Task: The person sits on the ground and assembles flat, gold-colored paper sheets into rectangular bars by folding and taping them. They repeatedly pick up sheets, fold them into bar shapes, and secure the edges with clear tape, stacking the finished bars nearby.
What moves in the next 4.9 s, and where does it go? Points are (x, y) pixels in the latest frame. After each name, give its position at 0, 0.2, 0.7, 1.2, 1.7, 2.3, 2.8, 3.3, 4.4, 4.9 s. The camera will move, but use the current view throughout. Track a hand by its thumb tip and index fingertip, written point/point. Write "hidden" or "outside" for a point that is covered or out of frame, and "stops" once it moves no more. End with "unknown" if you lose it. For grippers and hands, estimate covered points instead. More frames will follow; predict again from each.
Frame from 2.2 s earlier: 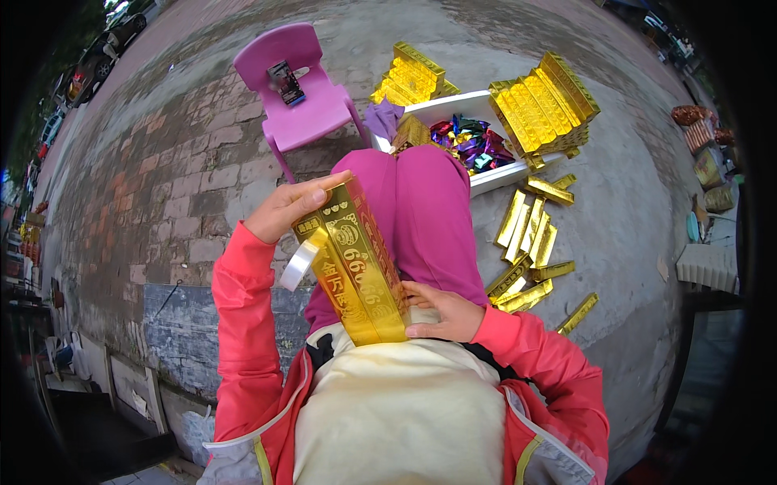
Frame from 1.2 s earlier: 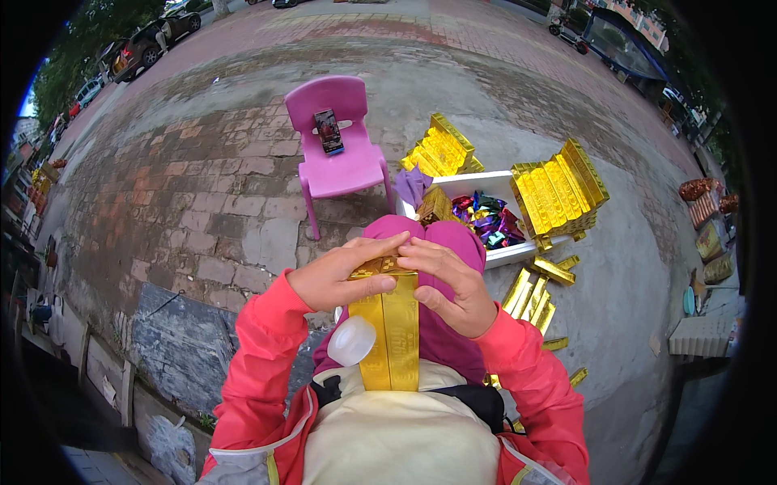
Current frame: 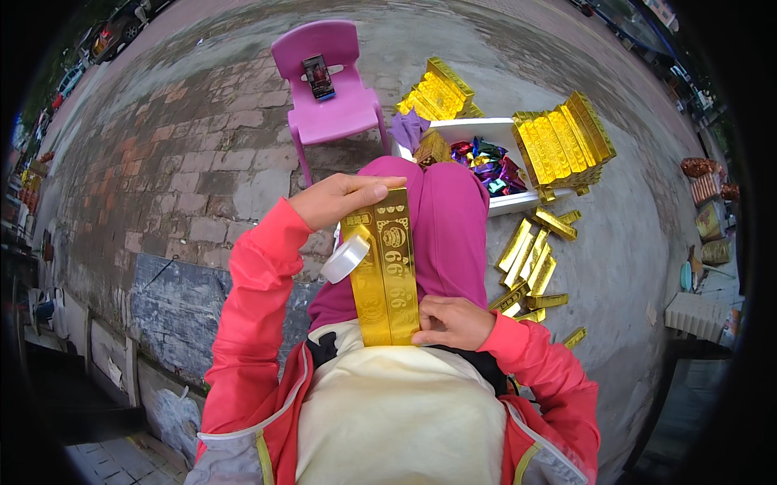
roll of clear tape: (345, 258) (332, 276) (321, 281) (351, 270) (418, 257) (462, 249) (441, 238) (440, 242) (444, 233) (422, 233)
left hand: (385, 192)/(401, 185) (370, 202)/(391, 188) (355, 205)/(378, 187) (397, 201)/(413, 194) (400, 204)/(416, 196) (400, 206)/(419, 196) (394, 205)/(413, 195) (395, 201)/(410, 195) unknown
right hand: (416, 341)/(428, 325) (418, 344)/(423, 308) (418, 347)/(413, 315) (433, 314)/(420, 295) (429, 264)/(424, 250) (469, 263)/(468, 244) (457, 253)/(452, 219) (381, 317)/(379, 255) (417, 250)/(443, 205) (401, 245)/(421, 200)

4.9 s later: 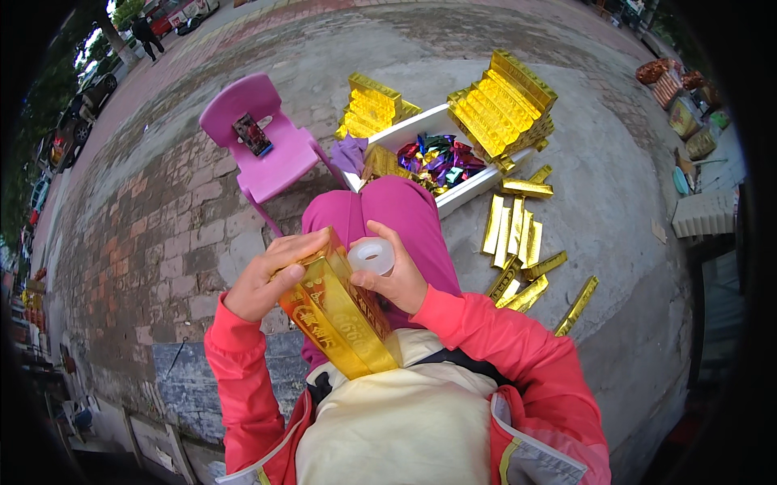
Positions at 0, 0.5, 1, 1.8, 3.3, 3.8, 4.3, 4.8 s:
bundle of gold paper bars: (339, 309) (336, 308) (335, 309) (333, 309) (369, 283) (346, 314) (334, 324) (283, 415)
roll of clear tape: (371, 257) (374, 256) (379, 251) (373, 242) (431, 244) (387, 264) (406, 269) (502, 361)
left hand: (302, 272)/(324, 240) (296, 272)/(317, 241) (301, 270)/(320, 240) (299, 275)/(320, 242) (344, 254)/(300, 190) (339, 294)/(339, 244) (317, 331)/(318, 250) (283, 442)/(266, 364)
right hand: (352, 277)/(364, 225) (356, 278)/(366, 230) (357, 271)/(371, 231) (352, 261)/(367, 223) (370, 266)/(374, 212) (384, 301)/(381, 238) (389, 282)/(380, 273) (443, 391)/(444, 408)

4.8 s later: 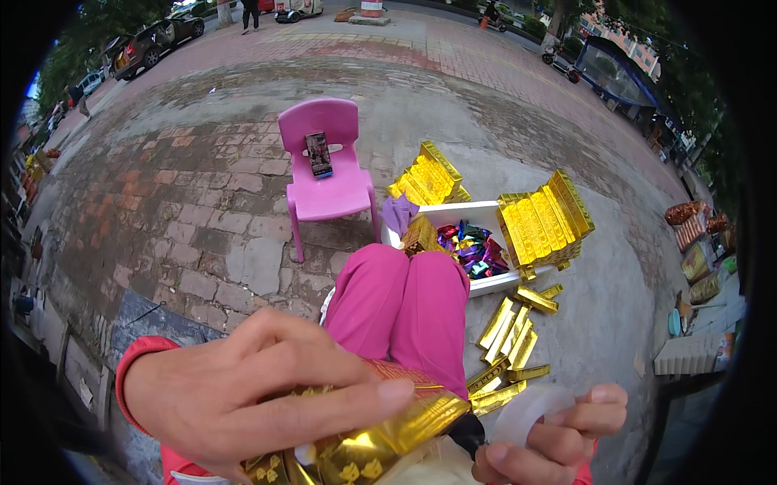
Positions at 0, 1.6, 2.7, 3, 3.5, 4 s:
bundle of gold paper bars: (358, 434) (375, 357) (389, 353) (391, 355) (396, 353) (411, 328)
roll of clear tape: (534, 418) (443, 364) (438, 345) (432, 364) (449, 354) (471, 359)
left hand: (325, 459)/(380, 385) (309, 373)/(356, 267) (371, 324)/(411, 270) (374, 324)/(416, 271) (392, 310)/(418, 259) (410, 380)/(408, 336)
right hand: (478, 438)/(485, 447) (411, 373)/(414, 370) (443, 326)/(436, 330) (445, 341)/(427, 346) (458, 328)/(444, 335) (482, 330)/(476, 337)

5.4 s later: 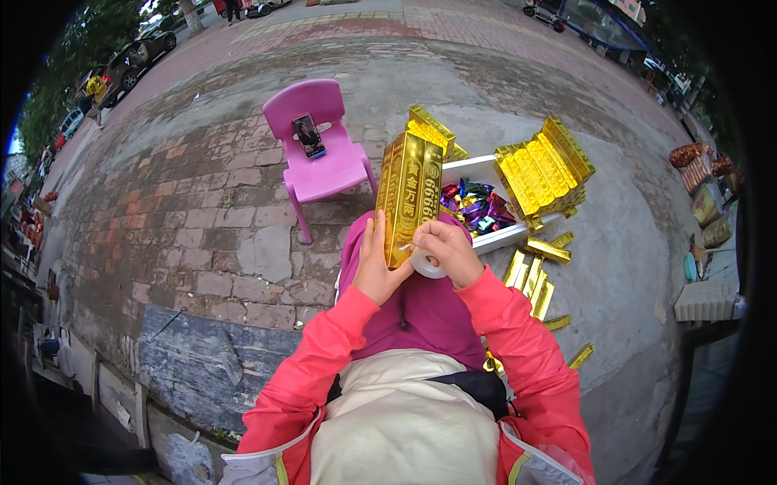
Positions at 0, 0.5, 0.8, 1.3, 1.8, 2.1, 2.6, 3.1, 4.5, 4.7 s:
bundle of gold paper bars: (408, 200) (406, 199) (401, 199) (402, 199) (400, 203) (397, 204) (397, 204) (397, 205) (357, 206) (364, 198)
roll of clear tape: (430, 259) (429, 250) (421, 252) (415, 251) (430, 241) (437, 236) (436, 240) (434, 243) (393, 232) (388, 215)
left hand: (413, 260)/(378, 212) (408, 258)/(373, 216) (395, 255)/(380, 226) (379, 233)/(380, 236) (366, 230)/(370, 234) (364, 231)/(369, 236) (362, 232)/(365, 237) (379, 240)/(359, 214) (359, 254)/(325, 209) (351, 251)/(341, 215)
right hand: (415, 235)/(412, 242) (413, 230)/(414, 234) (403, 232)/(404, 236) (396, 239)/(399, 234) (430, 242)/(428, 230) (438, 234)/(438, 225) (434, 239)/(434, 233) (432, 240)/(433, 234) (395, 234)/(403, 220) (392, 223)/(401, 208)

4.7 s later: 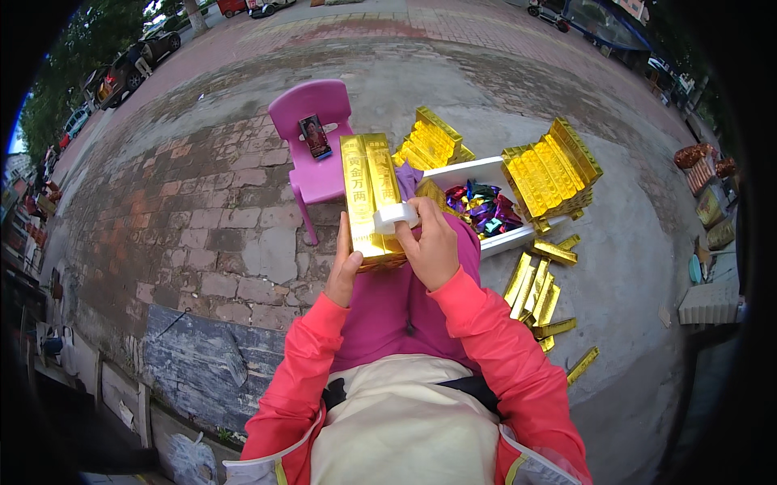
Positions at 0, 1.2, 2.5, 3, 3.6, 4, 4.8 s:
bundle of gold paper bars: (371, 200) (401, 203) (399, 210) (399, 210) (366, 219) (381, 206) (388, 207)
roll of clear tape: (396, 217) (457, 238) (453, 223) (462, 229) (392, 237) (402, 246) (413, 214)
left hand: (359, 254)/(348, 217) (421, 253)/(414, 204) (418, 265)/(408, 207) (418, 266)/(407, 207) (355, 253)/(345, 216) (401, 266)/(361, 211) (405, 268)/(389, 208)
right hand: (400, 226)/(409, 210) (461, 242)/(463, 228) (452, 225)/(455, 211) (462, 230)/(466, 216) (390, 241)/(399, 224) (408, 251)/(417, 234) (424, 205)/(421, 198)

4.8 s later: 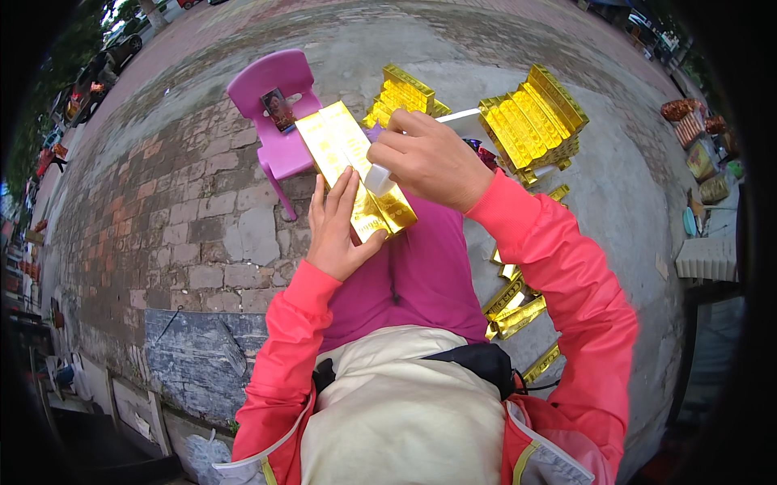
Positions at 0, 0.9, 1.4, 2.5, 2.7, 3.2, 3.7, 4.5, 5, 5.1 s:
bundle of gold paper bars: (354, 172) (356, 173) (355, 176) (369, 176) (364, 170) (148, 242) hidden hidden (360, 172) (387, 176)
roll of clear tape: (379, 177) (409, 189) (423, 186) (436, 222) (441, 224) (526, 327) (530, 428) (508, 442) (523, 187) (491, 206)
left hand: (381, 235)/(355, 174) (382, 237)/(355, 175) (375, 221)/(356, 177) (392, 211)/(325, 184) (389, 211)/(311, 180) (347, 349)/(233, 252) unknown
right hand: (390, 166)/(384, 159) (420, 180)/(414, 169) (439, 182)/(431, 170) (425, 227)/(431, 208) (427, 224)/(432, 198) (477, 355)/(482, 368) outside outside (487, 197)/(519, 167) (448, 221)/(493, 179)

